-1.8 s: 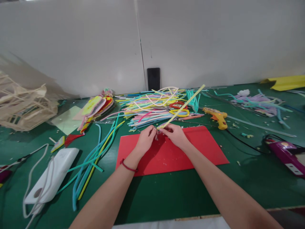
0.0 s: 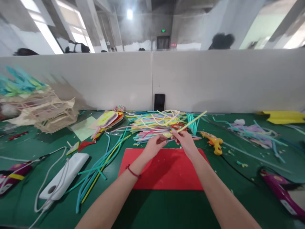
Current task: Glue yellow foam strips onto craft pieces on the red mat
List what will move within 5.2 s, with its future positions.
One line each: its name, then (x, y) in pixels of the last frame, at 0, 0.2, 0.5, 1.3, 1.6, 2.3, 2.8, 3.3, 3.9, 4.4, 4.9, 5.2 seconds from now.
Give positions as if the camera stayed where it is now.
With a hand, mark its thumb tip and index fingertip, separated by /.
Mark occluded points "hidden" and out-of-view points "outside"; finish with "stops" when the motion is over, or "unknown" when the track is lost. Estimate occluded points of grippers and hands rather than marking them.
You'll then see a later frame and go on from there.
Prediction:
long pale yellow strip: (191, 123) (189, 111) (184, 110) (186, 111) (177, 111) (165, 102) (163, 113) (172, 121) (184, 134) (185, 136) (176, 138) (176, 138)
small yellow V-shaped craft piece: (167, 135) (171, 128) (168, 129) (162, 128) (158, 126) (153, 121) (148, 126) (157, 134) (168, 145) (168, 146) (167, 148) (164, 146)
scissors with red and yellow handles: (176, 127) (176, 127) (176, 127) (176, 127) (176, 129) (189, 132) (191, 153) (191, 156) (190, 157) (189, 159) (191, 159) (187, 157)
left hand: (168, 142)/(168, 141) (170, 136)/(171, 133) (170, 132)/(169, 136) (164, 130)/(163, 132) (162, 128)/(162, 131) (155, 121)/(155, 124) (152, 128)/(153, 131) (159, 136)/(159, 140) (169, 147)/(168, 151) (169, 147)/(169, 151) (168, 149)/(168, 154) (165, 148)/(164, 153)
right hand: (172, 130)/(172, 137) (174, 120)/(174, 127) (171, 121)/(171, 129) (182, 132)/(179, 128) (180, 134)/(178, 130) (192, 140)/(186, 138) (189, 163)/(195, 167) (193, 161)/(190, 167) (188, 162)/(196, 170) (187, 164)/(196, 171) (184, 163)/(195, 169) (183, 162)/(191, 165)

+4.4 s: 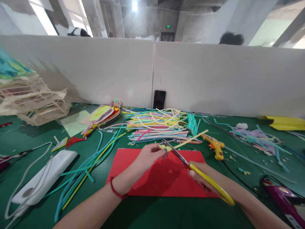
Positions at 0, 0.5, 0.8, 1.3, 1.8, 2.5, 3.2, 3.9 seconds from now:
long pale yellow strip: (189, 141) (177, 142) (177, 142) (177, 142) (177, 142) (177, 142) (179, 147) (180, 156)
small yellow V-shaped craft piece: (165, 148) (164, 150) (161, 148) (153, 145) (160, 152) (163, 154) stops
scissors with red and yellow handles: (190, 166) (191, 165) (186, 162) (167, 127) (169, 128) stops
left hand: (167, 150)/(166, 154) (166, 152)/(165, 157) (162, 150)/(161, 155) (153, 146)/(151, 151) (162, 155)/(162, 158) (161, 161)/(164, 155) (163, 160)/(164, 150) (158, 157)/(160, 153)
right hand: (187, 171)/(195, 178) (182, 168)/(194, 176) (181, 167)/(190, 170) (167, 124)/(166, 122) (164, 151)/(163, 151) (184, 146)/(176, 144) (178, 148)/(171, 146) (173, 155)/(174, 157)

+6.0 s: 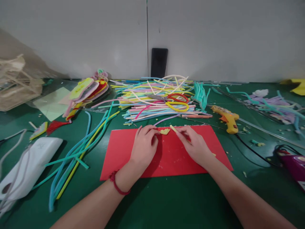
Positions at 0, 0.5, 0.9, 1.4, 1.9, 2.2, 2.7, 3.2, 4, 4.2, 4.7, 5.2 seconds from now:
long pale yellow strip: (189, 141) (186, 141) (184, 141) (183, 142) (183, 142) (183, 142) (183, 142) (183, 142) (183, 142) (184, 142) (185, 140) (173, 127)
left hand: (153, 136)/(160, 135) (167, 140)/(168, 138) (158, 132)/(161, 128) (150, 136)/(154, 123) (150, 137)/(155, 124) (163, 149)/(171, 133) (165, 152)/(170, 133) (164, 152)/(169, 134) (162, 150)/(167, 132) (162, 150)/(166, 133) (162, 150)/(167, 133) (164, 150)/(167, 134)
right hand: (178, 134)/(176, 134) (174, 140)/(172, 141) (175, 139)/(174, 141) (173, 140)/(173, 143) (173, 139)/(172, 143) (176, 139)/(173, 143) (174, 139)/(173, 143) (173, 139)/(173, 142) (171, 137)/(168, 138) (172, 138)/(167, 138) (175, 136)/(167, 136) (169, 132)/(168, 137)

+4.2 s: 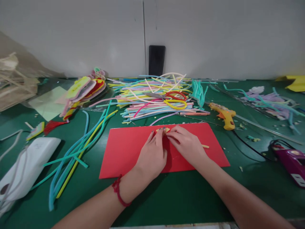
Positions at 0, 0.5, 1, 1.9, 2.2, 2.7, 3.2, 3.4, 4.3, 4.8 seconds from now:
long pale yellow strip: (182, 139) (183, 137) (171, 125) (176, 125) (180, 129) (179, 131) (177, 132) (178, 133) (179, 136) (178, 137)
left hand: (160, 148)/(165, 131) (161, 147)/(165, 131) (163, 148)/(165, 131) (163, 145)/(167, 131) (158, 137)/(165, 127) (161, 137)/(161, 134) (165, 139)/(165, 140) (165, 140)/(166, 141) (167, 143)/(166, 145) (168, 146)/(167, 149)
right hand: (170, 135)/(165, 136) (173, 133)/(165, 134) (167, 130)/(166, 135) (174, 130)/(170, 130) (173, 130)/(172, 131) (173, 132)/(172, 135) (174, 136)/(171, 139) (173, 137)/(171, 138) (176, 140)/(172, 143) (175, 141)/(172, 144)

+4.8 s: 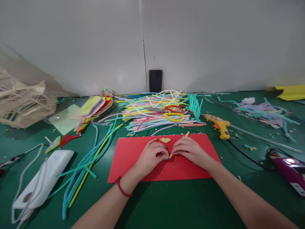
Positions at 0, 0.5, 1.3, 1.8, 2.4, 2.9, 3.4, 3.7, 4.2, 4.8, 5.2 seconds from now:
long pale yellow strip: (178, 147) (179, 147) (178, 141) (177, 140) (177, 139) (176, 139) (176, 139) (176, 140) (176, 140) (177, 140) (178, 142)
small yellow V-shaped craft piece: (165, 140) (165, 140) (165, 140) (165, 140) (165, 140) (165, 140) (165, 140) (166, 145) stops
left hand: (169, 156)/(168, 159) (169, 153)/(168, 156) (158, 143)/(159, 136) (164, 150)/(163, 132) (162, 146)/(164, 134) (160, 145)/(163, 140) (159, 146)/(161, 146) (160, 147)/(161, 146) (162, 148)/(163, 144) (163, 148)/(164, 147) (163, 148)/(163, 147)
right hand: (175, 151)/(172, 154) (178, 149)/(173, 153) (178, 142)/(173, 144) (177, 140)/(171, 144) (176, 141)/(171, 142) (177, 140)/(171, 139) (174, 142)/(169, 141) (172, 144)/(168, 144) (173, 145)/(170, 145) stops

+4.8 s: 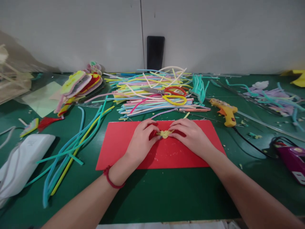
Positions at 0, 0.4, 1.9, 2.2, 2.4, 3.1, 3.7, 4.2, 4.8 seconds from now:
small yellow V-shaped craft piece: (165, 134) (164, 133) (164, 132) (164, 132) (164, 132) (164, 132) (163, 130) (163, 128) (166, 112)
orange hot glue gun: (226, 111) (226, 111) (245, 102) (222, 101) (200, 112) (188, 115) (191, 112) (199, 108) (201, 107)
left hand: (159, 134)/(160, 134) (159, 134)/(160, 133) (147, 127)/(156, 121) (144, 128)/(154, 121) (143, 128)/(153, 122) (158, 124)/(161, 125) (164, 128)/(165, 132) (165, 126)/(165, 127) (163, 112)/(164, 108)
right hand: (171, 132)/(169, 133) (170, 133)/(168, 133) (244, 107)/(241, 110) (226, 108)/(220, 111) (196, 118)/(200, 117) (187, 121)/(194, 119) (187, 119)/(193, 116) (193, 118)/(203, 111) (194, 119)/(200, 114)

